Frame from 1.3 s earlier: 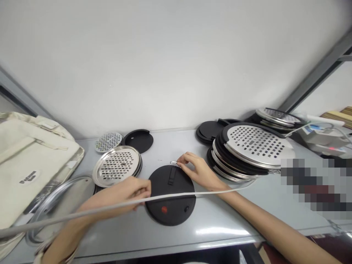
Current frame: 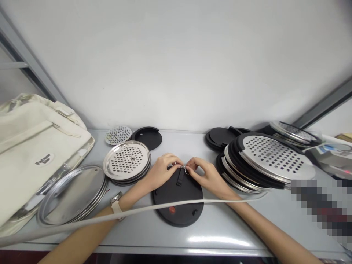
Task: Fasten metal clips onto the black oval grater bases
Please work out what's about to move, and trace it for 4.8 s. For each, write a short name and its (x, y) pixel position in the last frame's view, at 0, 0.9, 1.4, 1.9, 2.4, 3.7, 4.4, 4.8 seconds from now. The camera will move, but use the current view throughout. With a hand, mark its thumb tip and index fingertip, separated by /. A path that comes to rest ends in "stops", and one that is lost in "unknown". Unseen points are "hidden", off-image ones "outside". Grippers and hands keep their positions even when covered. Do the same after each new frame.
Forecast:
right hand: (189, 168)/(188, 171) (192, 170)/(190, 171) (190, 170)/(190, 173) (190, 169)/(191, 172) (191, 172)/(188, 173) (192, 165)/(197, 173) (190, 172)/(191, 172) (192, 171)/(192, 174)

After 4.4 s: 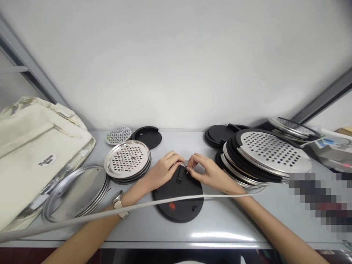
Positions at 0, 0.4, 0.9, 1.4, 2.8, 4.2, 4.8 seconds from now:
right hand: (190, 169)/(190, 169) (191, 168)/(191, 171) (191, 164)/(192, 168) (186, 198)/(180, 162) (189, 171)/(183, 158) (187, 168)/(191, 171) (189, 167)/(190, 169)

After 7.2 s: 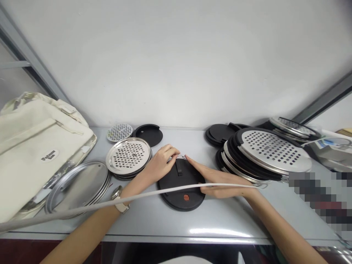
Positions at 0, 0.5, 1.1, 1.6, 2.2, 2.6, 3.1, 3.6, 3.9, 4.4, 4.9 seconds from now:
left hand: (176, 155)/(181, 157) (180, 158)/(184, 158) (172, 156)/(175, 159) (174, 157)/(176, 161) (173, 158)/(176, 162) (174, 161)/(177, 163) (173, 162)/(176, 166) (174, 159)/(180, 157) (174, 159)/(176, 163) stops
right hand: (203, 187)/(189, 156) (190, 161)/(183, 155) (183, 157)/(183, 160) (184, 156)/(183, 158) (186, 156)/(181, 157) (188, 156)/(181, 158) (189, 155)/(182, 157) (189, 157)/(183, 158) stops

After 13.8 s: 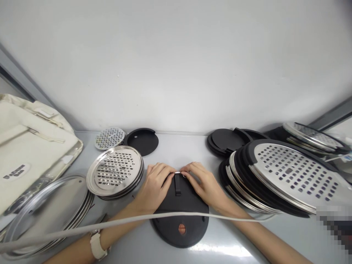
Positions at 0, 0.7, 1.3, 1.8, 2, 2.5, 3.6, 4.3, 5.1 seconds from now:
right hand: (186, 173)/(182, 176) (186, 173)/(179, 175) (185, 174)/(177, 174) (185, 174)/(179, 175) (186, 174)/(180, 175) (185, 173)/(184, 177) (188, 171)/(183, 171) (179, 183)/(175, 165) (182, 170)/(177, 168)

